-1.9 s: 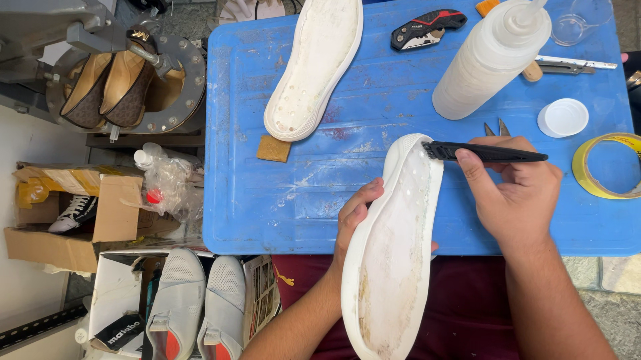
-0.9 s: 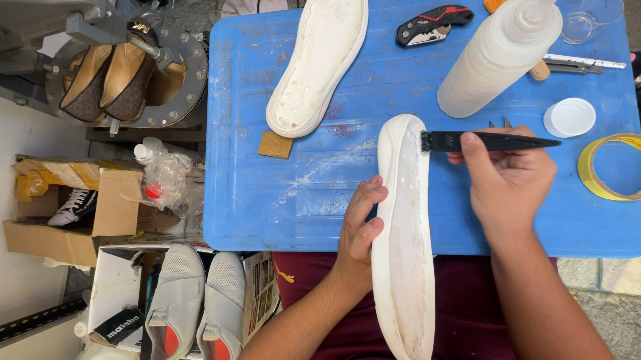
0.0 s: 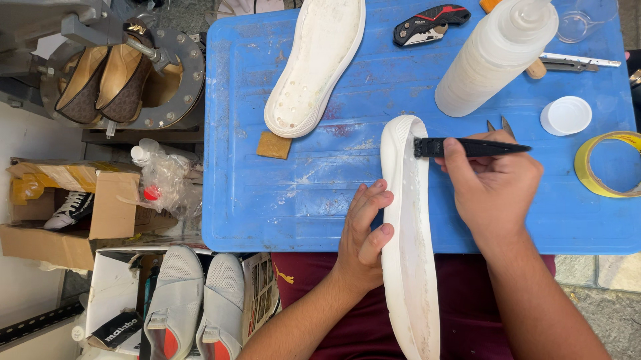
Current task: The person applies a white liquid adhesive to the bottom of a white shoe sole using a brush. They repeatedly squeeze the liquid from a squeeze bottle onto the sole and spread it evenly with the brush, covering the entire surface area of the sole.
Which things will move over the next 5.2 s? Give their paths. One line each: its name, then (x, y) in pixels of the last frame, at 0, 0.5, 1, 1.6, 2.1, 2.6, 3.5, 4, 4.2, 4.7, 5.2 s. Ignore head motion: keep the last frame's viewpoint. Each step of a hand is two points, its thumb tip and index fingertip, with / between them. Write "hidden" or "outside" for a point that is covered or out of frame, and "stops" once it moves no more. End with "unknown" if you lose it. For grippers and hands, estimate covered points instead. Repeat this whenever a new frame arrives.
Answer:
white shoe sole: (410, 243) (410, 244) (409, 244) (412, 246) (409, 244) (401, 243) (347, 204) (397, 207) (407, 224) (406, 224) (417, 191)
black brush: (472, 148) (495, 146) (504, 148) (477, 159) (495, 157) (501, 146) (509, 186) (488, 210) (484, 185) (461, 174) (492, 146)
left hand: (423, 239)/(391, 226) (425, 238)/(393, 226) (425, 241)/(391, 226) (428, 244)/(393, 227) (423, 239)/(392, 224) (418, 234)/(375, 219) (411, 224)/(393, 165) (390, 230)/(369, 185) (353, 207)/(355, 186) (358, 138)/(370, 108) (369, 133)/(368, 91)
right hand: (451, 143)/(456, 150) (473, 134)/(477, 145) (482, 140)/(485, 151) (457, 153)/(463, 162) (473, 150)/(477, 158) (482, 139)/(496, 147) (512, 166)/(498, 179) (445, 212)/(476, 206) (459, 196)/(480, 180) (442, 158)/(437, 170) (553, 78)/(440, 104)

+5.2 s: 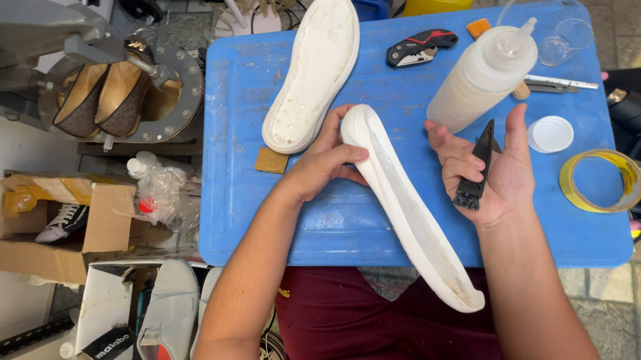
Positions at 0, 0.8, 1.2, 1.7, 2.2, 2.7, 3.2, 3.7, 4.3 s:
white shoe sole: (409, 207) (395, 212) (394, 214) (393, 216) stops
black brush: (479, 165) (529, 163) (527, 171) (517, 161) (522, 158) (518, 154) (531, 171) (558, 199) (579, 241)
white squeeze bottle: (481, 80) (527, 115) (505, 129) (496, 118) (505, 117) (497, 115) (505, 134) (522, 162) (537, 205)
left hand: (363, 152)/(362, 111) (351, 160)/(365, 106) (347, 162)/(367, 107) (346, 164)/(369, 109) (343, 165)/(367, 108) stops
right hand: (532, 104)/(430, 125) (582, 123)/(525, 116) (497, 148)/(517, 112) (486, 132)/(504, 112) (504, 135)/(502, 110) (491, 132)/(495, 103) (498, 149)/(500, 121) (514, 178)/(523, 144) (529, 224)/(534, 182)

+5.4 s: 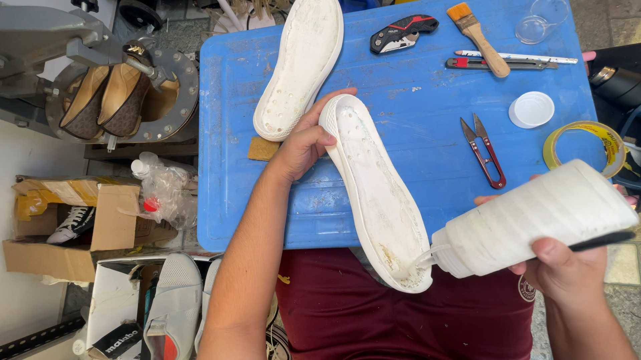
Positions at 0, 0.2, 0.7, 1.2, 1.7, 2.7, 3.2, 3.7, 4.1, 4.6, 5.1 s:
black brush: (583, 246) (549, 234) (489, 193) (436, 133) (464, 122) (426, 120) (422, 137) (441, 134) (452, 145) (446, 163) (458, 163)
white squeeze bottle: (534, 220) (521, 205) (470, 158) (450, 63) (441, 66) stops
left hand: (328, 142)/(352, 91) (329, 142)/(351, 88) (328, 141)/(352, 87) (330, 146)/(350, 92) (335, 150)/(351, 91) (345, 150)/(353, 95) (347, 150)/(355, 95) (345, 149)/(353, 95) (346, 148)/(350, 90) stops
right hand: (537, 238)/(530, 186) (546, 213)/(503, 192) (530, 138)/(479, 136) (461, 72)/(393, 98) (513, 97)/(448, 105) (403, 121)/(404, 135) (402, 141)/(406, 155) (419, 133)/(422, 148) (426, 143)/(430, 159) (423, 164)/(430, 181) (436, 163)/(438, 174)

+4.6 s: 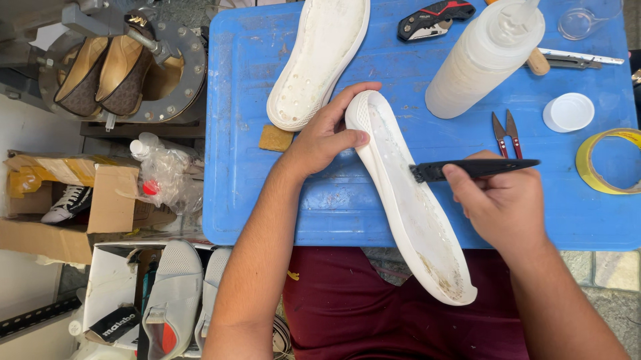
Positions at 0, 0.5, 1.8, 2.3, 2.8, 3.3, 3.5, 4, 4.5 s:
white shoe sole: (407, 197) (408, 197) (408, 197) (408, 197) (406, 192) (399, 180) (404, 176) (405, 175) (408, 172)
black brush: (475, 168) (487, 169) (479, 179) (484, 199) (493, 203) (485, 190) (513, 188) (507, 179) (487, 171)
left hand: (367, 142)/(378, 86) (368, 140)/(378, 86) (367, 141)/(378, 86) (366, 143)/(377, 87) (362, 148)/(368, 79) (355, 151)/(351, 76) (360, 146)/(350, 75) (361, 143)/(351, 75) (363, 135)/(352, 70)
right hand: (450, 168)/(455, 186) (463, 168)/(464, 179) (455, 178)/(457, 189) (461, 199)/(463, 208) (469, 200)/(474, 201) (463, 193)/(468, 191) (483, 184)/(487, 185) (479, 180)/(484, 183) (464, 177)/(468, 182)

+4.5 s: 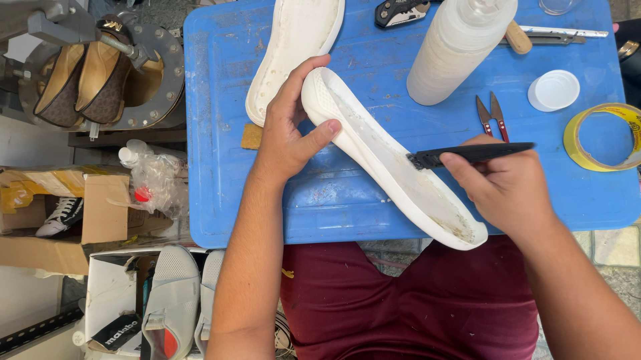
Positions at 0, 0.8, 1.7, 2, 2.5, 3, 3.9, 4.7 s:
white shoe sole: (390, 160) (386, 161) (382, 155) (373, 156) (369, 156) (361, 151) (365, 150) (365, 146)
black brush: (472, 153) (506, 156) (515, 172) (482, 155) (477, 159) (503, 150) (499, 174) (495, 155)
left hand: (340, 124)/(325, 58) (341, 149)/(316, 74) (337, 149)/(307, 72) (330, 156)/(295, 80) (329, 155)/(294, 80) (326, 157)/(279, 80) (335, 169)/(284, 88) (334, 169)/(282, 87)
right hand: (449, 160)/(454, 165) (478, 161)/(483, 160) (488, 180)/(493, 176) (458, 168)/(468, 162) (452, 166)/(464, 154) (474, 157)/(492, 151) (474, 167)/(490, 168) (472, 153)/(490, 152)

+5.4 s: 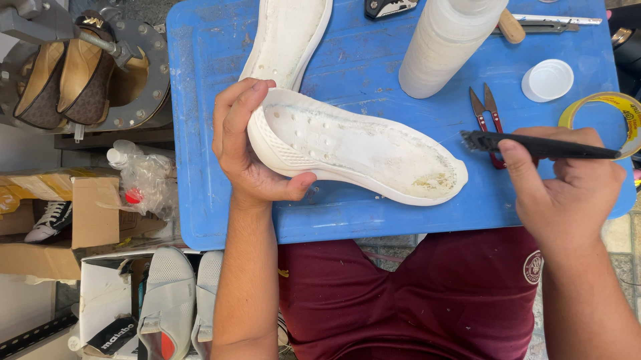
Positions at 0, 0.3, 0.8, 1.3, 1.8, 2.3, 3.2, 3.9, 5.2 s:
white shoe sole: (356, 149) (357, 148) (320, 154) (311, 161) (256, 89) (262, 98) (269, 104) stops
black brush: (539, 147) (502, 147) (548, 140) (465, 166) (456, 142) (448, 111) (493, 107) (495, 121) (429, 102)
white squeeze bottle: (452, 41) (452, 41) (452, 41) (452, 41) (452, 41) (445, 43) (479, 61) (479, 79) (459, 6)
left hand: (322, 172)/(264, 88) (323, 169)/(260, 84) (296, 197)/(216, 110) (328, 197)/(203, 130) (281, 116)/(234, 59) (279, 133)/(217, 54) (288, 139)/(222, 60) (291, 141)/(221, 60) (296, 137)/(228, 63)
right hand: (501, 144)/(518, 143) (483, 148)/(498, 149) (544, 137)/(552, 136) (471, 141)/(456, 155) (502, 54)/(425, 83) (496, 29)/(455, 32) (448, 83)/(497, 58) (453, 98)/(487, 76) (508, 24)/(414, 47)

